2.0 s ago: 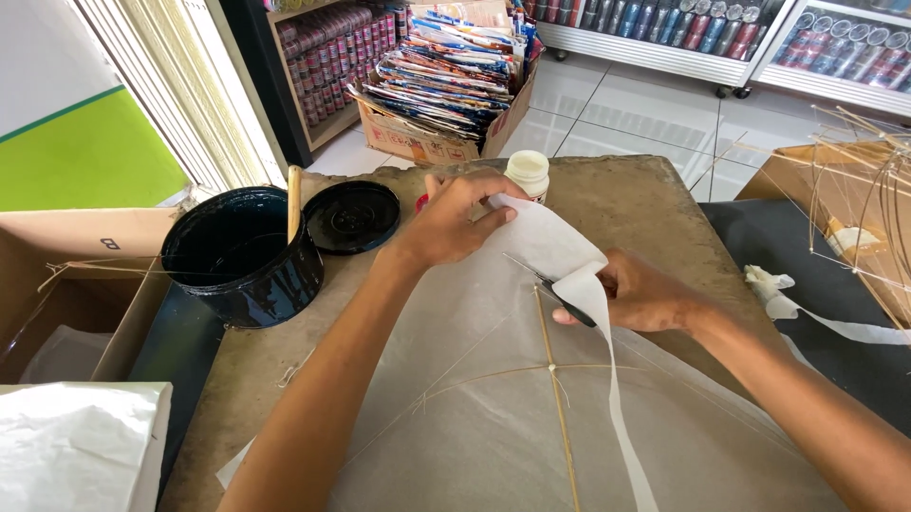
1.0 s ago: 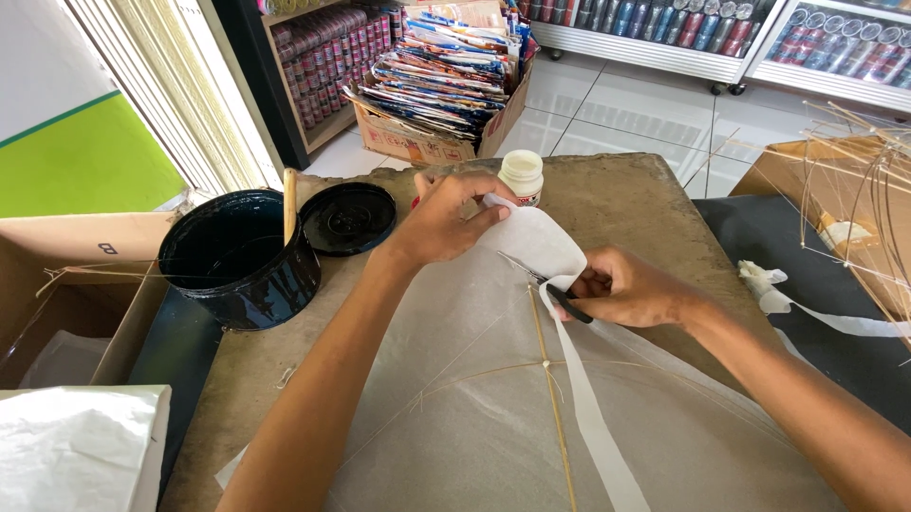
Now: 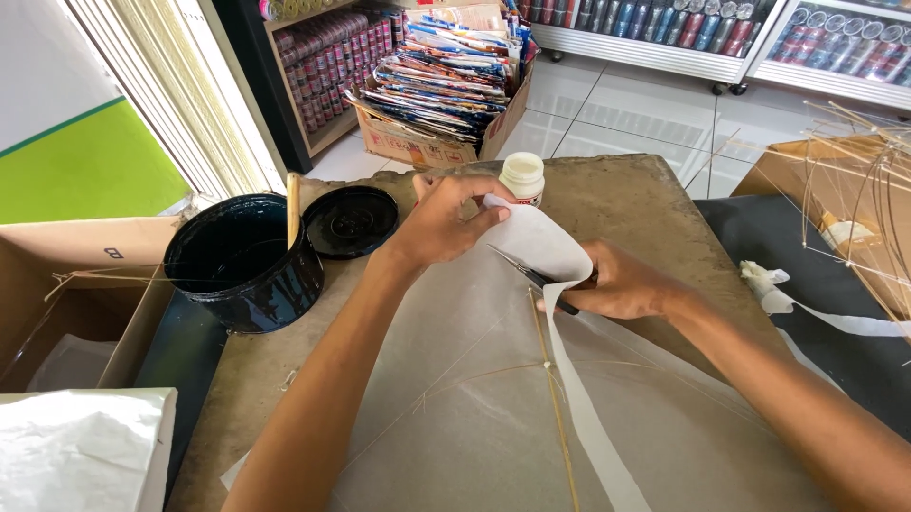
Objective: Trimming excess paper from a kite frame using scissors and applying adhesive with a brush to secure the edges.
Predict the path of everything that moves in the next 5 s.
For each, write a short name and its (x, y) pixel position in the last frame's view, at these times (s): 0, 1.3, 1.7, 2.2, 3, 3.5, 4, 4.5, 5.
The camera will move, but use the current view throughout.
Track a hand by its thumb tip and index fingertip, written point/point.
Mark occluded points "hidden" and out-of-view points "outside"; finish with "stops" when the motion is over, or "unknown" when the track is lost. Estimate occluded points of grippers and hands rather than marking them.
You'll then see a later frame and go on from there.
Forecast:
black-handled scissors: (535, 277) (527, 270) (524, 268) (525, 270) (521, 264) (516, 263) (517, 261) stops
white paper kite with bamboo frame: (545, 397) (545, 396) (545, 395) (544, 394) (541, 393) (543, 395) (528, 388) (530, 385) (534, 393)
long white paper offcut strip: (564, 361) (550, 356) (553, 358) (550, 354) (550, 353) (555, 355) (544, 341) (537, 334) (545, 344)
left hand: (507, 211)/(515, 208) (506, 210)/(514, 208) (505, 209)/(514, 203) (489, 203)/(496, 181) (489, 199)/(495, 180) (493, 203)/(499, 184) stops
right hand: (544, 303)/(556, 304) (547, 306)/(542, 292) (548, 296)/(544, 289) (533, 305)/(538, 294) (549, 290)/(552, 291) (539, 286)/(548, 284) (536, 290)/(535, 279) (540, 292)/(537, 283) (531, 283)/(534, 277)

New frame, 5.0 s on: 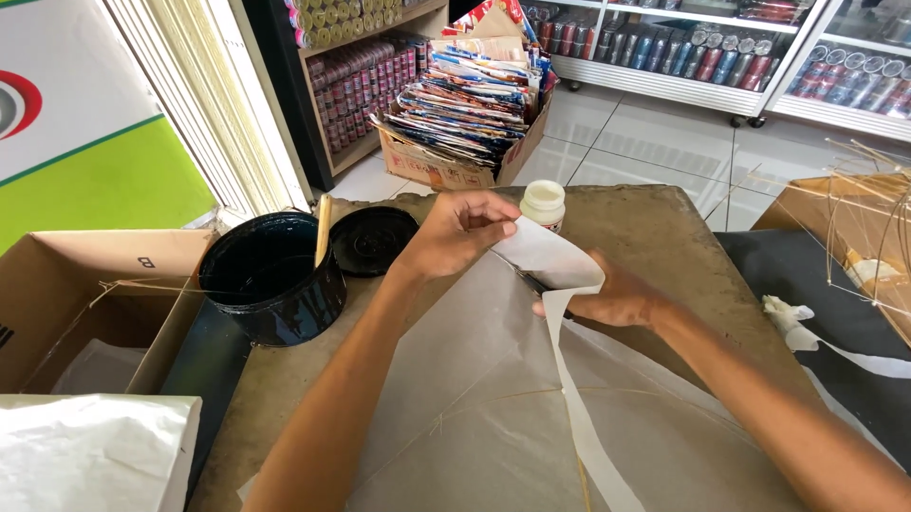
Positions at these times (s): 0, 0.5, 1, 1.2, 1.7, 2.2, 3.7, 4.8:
black-handled scissors: (531, 282) (531, 280) (531, 280) (530, 280) (541, 290) (624, 284) (792, 256) (773, 298)
white paper kite with bamboo frame: (551, 420) (551, 420) (551, 420) (552, 421) (559, 445) stops
long white paper offcut strip: (564, 370) (555, 367) (564, 367) (557, 368) (561, 370) (590, 368) (803, 322) (821, 359)
left hand: (516, 230)/(524, 212) (516, 229)/(524, 212) (519, 229)/(527, 213) (520, 229)/(528, 214) (507, 215)/(516, 202) (491, 222)/(491, 217) (604, 282)/(608, 279) (617, 283)/(608, 261)
right hand: (550, 308)/(553, 302) (553, 310)/(561, 309) (541, 307)/(556, 304) (546, 308)/(558, 307) (558, 309)/(563, 309) (616, 310)/(616, 292) (794, 290)/(804, 250) (788, 326)/(794, 288)

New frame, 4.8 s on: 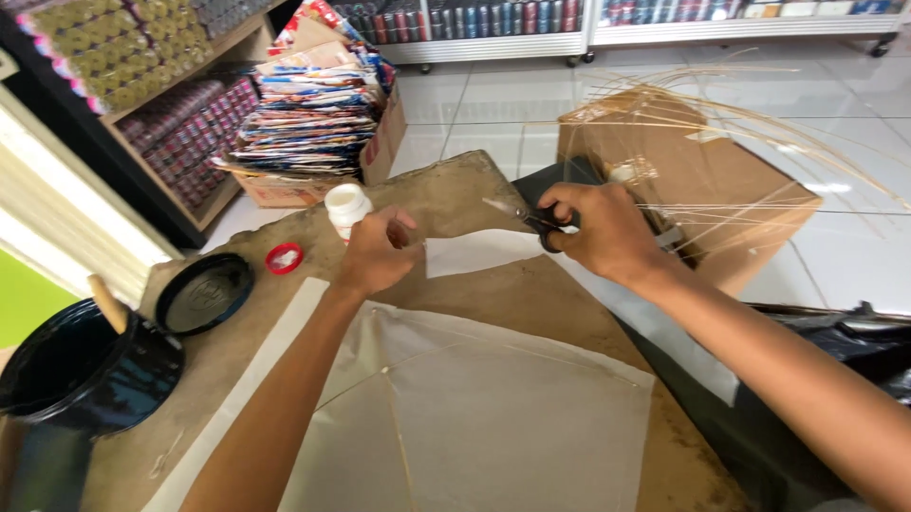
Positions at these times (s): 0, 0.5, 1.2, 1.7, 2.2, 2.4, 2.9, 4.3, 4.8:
black-handled scissors: (534, 222) (427, 278) (420, 309) (396, 297) (396, 282) (391, 279) (385, 265) (464, 259) (418, 257)
left hand: (423, 251)/(415, 234) (347, 293)/(345, 265) (365, 330)/(345, 311) (379, 397)/(380, 373) (375, 391)/(385, 385) (375, 386)/(388, 385) (407, 383)/(419, 390) (362, 348)/(352, 295) (355, 372)/(350, 325)
right hand: (551, 241)/(545, 209) (461, 307)/(456, 282) (458, 337)/(453, 304) (439, 323)/(435, 297) (431, 313)/(432, 284) (427, 307)/(426, 279) (412, 293)/(414, 266) (496, 276)/(492, 252) (390, 294)/(390, 265)

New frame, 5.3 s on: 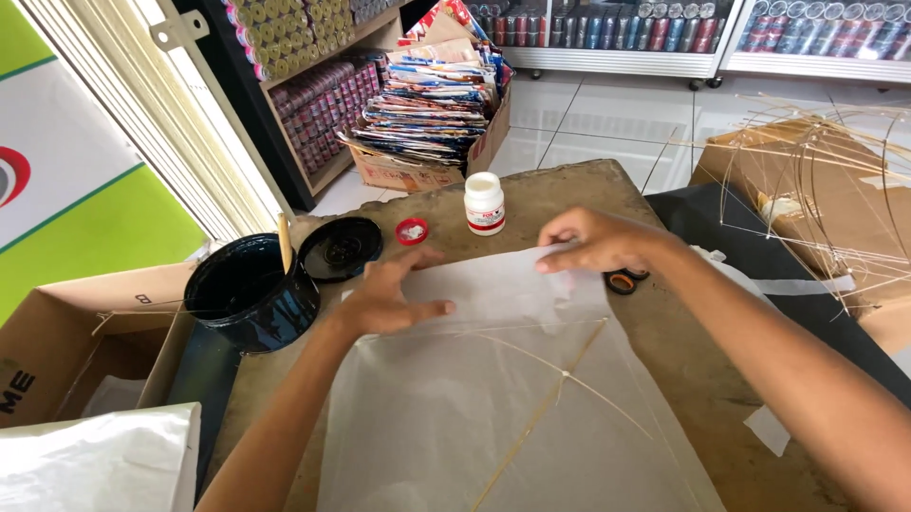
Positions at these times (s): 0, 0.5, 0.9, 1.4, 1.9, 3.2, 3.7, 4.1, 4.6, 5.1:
white paper kite with bamboo frame: (510, 394) (512, 393) (513, 390) (512, 394) (510, 396) (482, 410) (472, 404) (470, 404) (474, 401) (478, 395)
left hand: (452, 310)/(443, 261) (411, 275)/(426, 256) (415, 260)/(429, 246) (412, 284)/(431, 261) (448, 312)/(462, 311) (439, 297)/(450, 309) (433, 313)/(444, 321) (474, 294)/(477, 293) (502, 316)/(510, 299) (516, 355)/(515, 297)
right hand: (540, 272)/(541, 261) (585, 286)/(584, 281) (588, 283)/(587, 276) (601, 311)/(589, 278) (611, 322)/(589, 285) (606, 337)/(582, 306) (609, 330)/(596, 313) (609, 332)/(597, 312) (611, 325)/(597, 306) (628, 304)/(618, 291)

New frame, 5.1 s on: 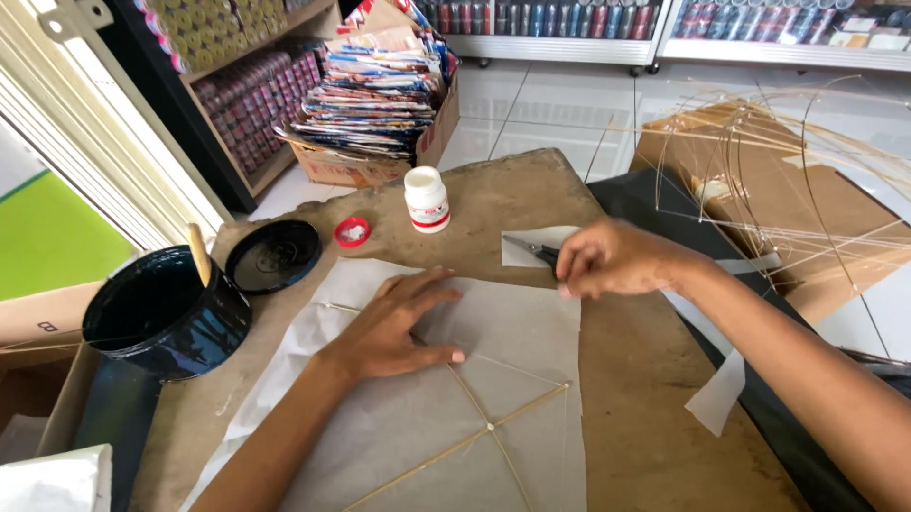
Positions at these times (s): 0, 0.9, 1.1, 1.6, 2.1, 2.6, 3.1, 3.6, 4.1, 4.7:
black-handled scissors: (542, 253) (548, 257) (545, 254) (547, 253) (542, 247) (530, 268) (545, 275) (550, 272) (562, 265) (562, 271)
left hand: (461, 358)/(459, 296) (421, 292)/(430, 266) (416, 288)/(428, 267) (412, 285)/(421, 266) (383, 278)/(400, 264) (348, 274)/(375, 259) (366, 267)/(373, 231) (434, 282)/(463, 263) (423, 285)/(446, 258) (402, 270)/(406, 263)
right hand: (571, 295)/(562, 282) (571, 258)/(565, 240) (569, 265)/(561, 247) (564, 264)/(558, 247) (556, 280)/(549, 237) (554, 304)/(538, 259) (576, 310)/(552, 263) (568, 306)/(552, 259) (580, 304)/(561, 254) (585, 304)/(565, 257)

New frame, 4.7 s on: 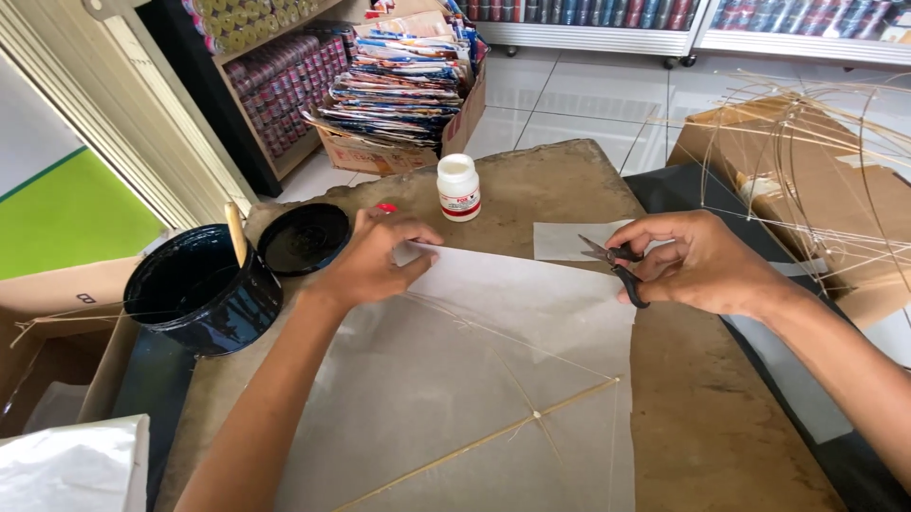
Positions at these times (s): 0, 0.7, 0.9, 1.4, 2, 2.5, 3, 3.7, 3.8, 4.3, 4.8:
black-handled scissors: (615, 265) (619, 264) (608, 255) (596, 265) (616, 259) (621, 259) (615, 261) (612, 259) (615, 260) (697, 301) (692, 358)
left hand: (435, 258)/(439, 252) (426, 251)/(433, 253) (426, 249)/(434, 254) (427, 249)/(434, 253) (363, 250)/(395, 239) (343, 245)/(385, 233) (421, 261)/(435, 240) (510, 273)/(519, 275) (512, 272)/(519, 275) (516, 267)/(521, 270) (514, 266)/(522, 266)
right hand: (623, 301)/(603, 252) (633, 299)/(615, 249) (612, 304)/(607, 242) (589, 312)/(589, 251) (608, 299)/(605, 251) (611, 298)/(606, 250) (615, 298)/(604, 246) (613, 295)/(608, 248) (612, 299)/(611, 252) (683, 350)/(682, 325) (688, 413)/(713, 382)

